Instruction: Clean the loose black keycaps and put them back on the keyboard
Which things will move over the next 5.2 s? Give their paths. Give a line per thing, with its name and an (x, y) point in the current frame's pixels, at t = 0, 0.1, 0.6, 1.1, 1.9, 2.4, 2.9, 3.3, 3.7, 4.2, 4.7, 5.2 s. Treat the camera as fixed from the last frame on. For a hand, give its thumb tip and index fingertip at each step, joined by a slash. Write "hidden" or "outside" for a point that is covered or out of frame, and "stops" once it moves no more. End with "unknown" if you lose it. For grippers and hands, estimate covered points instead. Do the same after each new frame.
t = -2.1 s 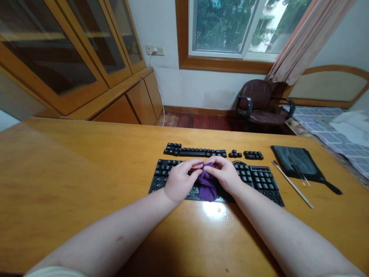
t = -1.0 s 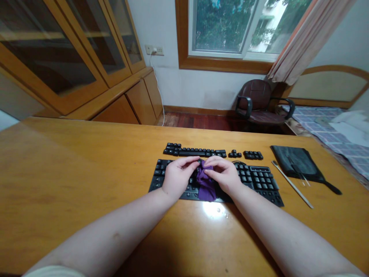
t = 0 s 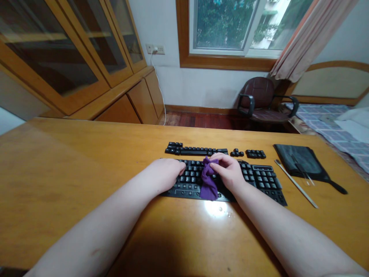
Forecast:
small black keycap: (181, 145) (181, 145) (181, 145) (181, 145) (181, 145) (181, 145) (183, 143) (184, 142) (189, 138) (202, 163) (201, 166) (202, 166)
left hand: (174, 176)/(179, 177) (174, 176)/(179, 176) (175, 176)/(179, 176) (176, 176)/(179, 176) (177, 177)/(187, 157) (177, 143)/(179, 143) (182, 143)/(181, 143) (184, 142)/(185, 143) (189, 140)/(192, 139) (201, 167)/(200, 160) stops
right hand: (210, 164)/(211, 163) (210, 164)/(211, 163) (210, 165)/(210, 164) (209, 166)/(209, 164) (208, 166)/(209, 165) (209, 165)/(209, 165) (208, 166)/(208, 165) (208, 166)/(208, 165) (209, 163)/(208, 161) (204, 167)/(202, 163) stops

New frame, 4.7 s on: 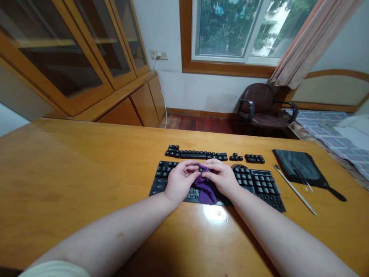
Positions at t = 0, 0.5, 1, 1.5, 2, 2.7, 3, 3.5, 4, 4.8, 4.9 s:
small black keycap: (200, 169) (201, 170) (202, 169) (199, 168) (201, 170) (202, 168) (201, 168) (203, 169) (201, 172) (176, 175) (172, 178)
left hand: (200, 173)/(197, 163) (199, 172)/(198, 164) (202, 173)/(201, 164) (200, 171)/(197, 167) (201, 173)/(199, 165) (201, 171)/(198, 161) (200, 171)/(199, 163) (201, 173)/(202, 165) (200, 176)/(203, 167) (177, 178)/(182, 174) (173, 181)/(177, 178)
right hand: (202, 174)/(200, 166) (203, 173)/(202, 168) (206, 168)/(206, 165) (206, 171)/(203, 167) (205, 172)/(203, 170) (206, 168)/(202, 166) stops

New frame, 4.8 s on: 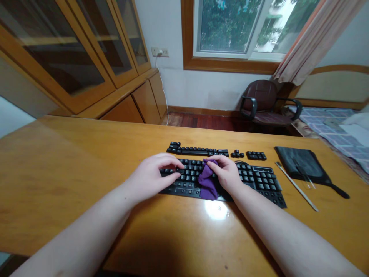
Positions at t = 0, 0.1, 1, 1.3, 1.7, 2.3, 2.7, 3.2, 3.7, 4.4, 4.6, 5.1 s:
small black keycap: (178, 170) (174, 173) (171, 176) (171, 177) (170, 177) (169, 176) (168, 176) (168, 176) (168, 176) hidden hidden hidden
small black keycap: (179, 144) (179, 144) (179, 144) (179, 144) (179, 144) (179, 144) (179, 143) (180, 143) (182, 141) (201, 162) (202, 164) (203, 167)
left hand: (179, 173)/(183, 169) (174, 176)/(178, 173) (170, 178)/(176, 174) (170, 178)/(174, 176) (172, 181)/(172, 182) (172, 170)/(172, 172) (178, 139)/(178, 139) (183, 139)/(180, 140) (186, 143)/(185, 141) (200, 166)/(199, 158) (199, 166)/(200, 162) (200, 169)/(201, 166)
right hand: (207, 163)/(206, 161) (207, 163)/(206, 161) (207, 163)/(205, 161) (207, 163)/(205, 162) (207, 164)/(205, 162) (206, 164)/(205, 162) (206, 164)/(205, 163) (207, 165)/(204, 163) (207, 163)/(205, 161) (208, 166)/(205, 154) (204, 169)/(202, 156) (204, 170)/(203, 165)

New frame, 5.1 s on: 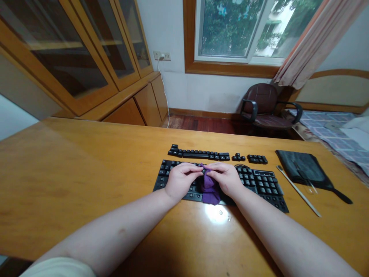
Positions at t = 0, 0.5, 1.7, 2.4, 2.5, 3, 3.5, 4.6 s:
small black keycap: (204, 171) (204, 171) (200, 164) (204, 169) stops
left hand: (202, 172)/(203, 170) (202, 173)/(202, 170) (199, 167)/(200, 161) (203, 171)/(200, 166) (203, 172)/(200, 168) (204, 173)/(201, 169) (204, 173)/(202, 166) (200, 174)/(204, 172)

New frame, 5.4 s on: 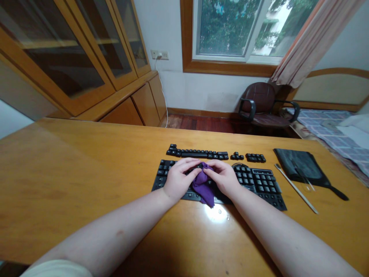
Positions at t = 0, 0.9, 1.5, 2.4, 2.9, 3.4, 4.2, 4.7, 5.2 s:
small black keycap: (200, 167) (161, 166) (163, 178) (164, 177) (163, 177) (162, 178) hidden hidden hidden
wide black keycap: (173, 146) (173, 146) (173, 146) (173, 146) (173, 146) (173, 146) (203, 159) (204, 164) (205, 168)
left hand: (199, 169)/(202, 162) (162, 168)/(163, 162) (163, 179)/(166, 176) (166, 183)/(168, 179) (166, 176)/(168, 174) (176, 144)/(172, 146) (201, 162)/(201, 156) (204, 169)/(200, 164) (206, 171)/(202, 167)
right hand: (204, 170)/(203, 168) (204, 169)/(203, 167) (204, 170)/(203, 167) (204, 170)/(203, 167) (204, 170)/(203, 168) (204, 171)/(203, 168) (210, 163)/(207, 159) (206, 169)/(205, 158) (207, 166)/(205, 162)

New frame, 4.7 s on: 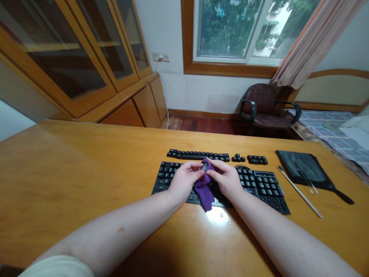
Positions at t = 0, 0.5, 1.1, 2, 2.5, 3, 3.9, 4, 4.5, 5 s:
wide black keycap: (205, 166) (206, 171) (205, 169) (204, 167) (205, 170) (205, 170) (206, 171) (203, 170) (206, 172) (206, 175)
left hand: (206, 171)/(201, 166) (207, 173)/(203, 169) (205, 170)/(205, 166) (204, 174)/(204, 168) (204, 174)/(205, 168) (204, 174)/(205, 168) (203, 179)/(200, 173) (202, 179)/(199, 174) (203, 171)/(201, 171) (203, 176)/(207, 173)
right hand: (207, 171)/(206, 160) (208, 169)/(206, 164) (208, 170)/(206, 164) (206, 171)/(204, 158) (210, 167)/(204, 166) (211, 165)/(204, 167) (209, 167)/(204, 163) (207, 170)/(203, 164) (211, 164)/(208, 161) (208, 168)/(205, 164)

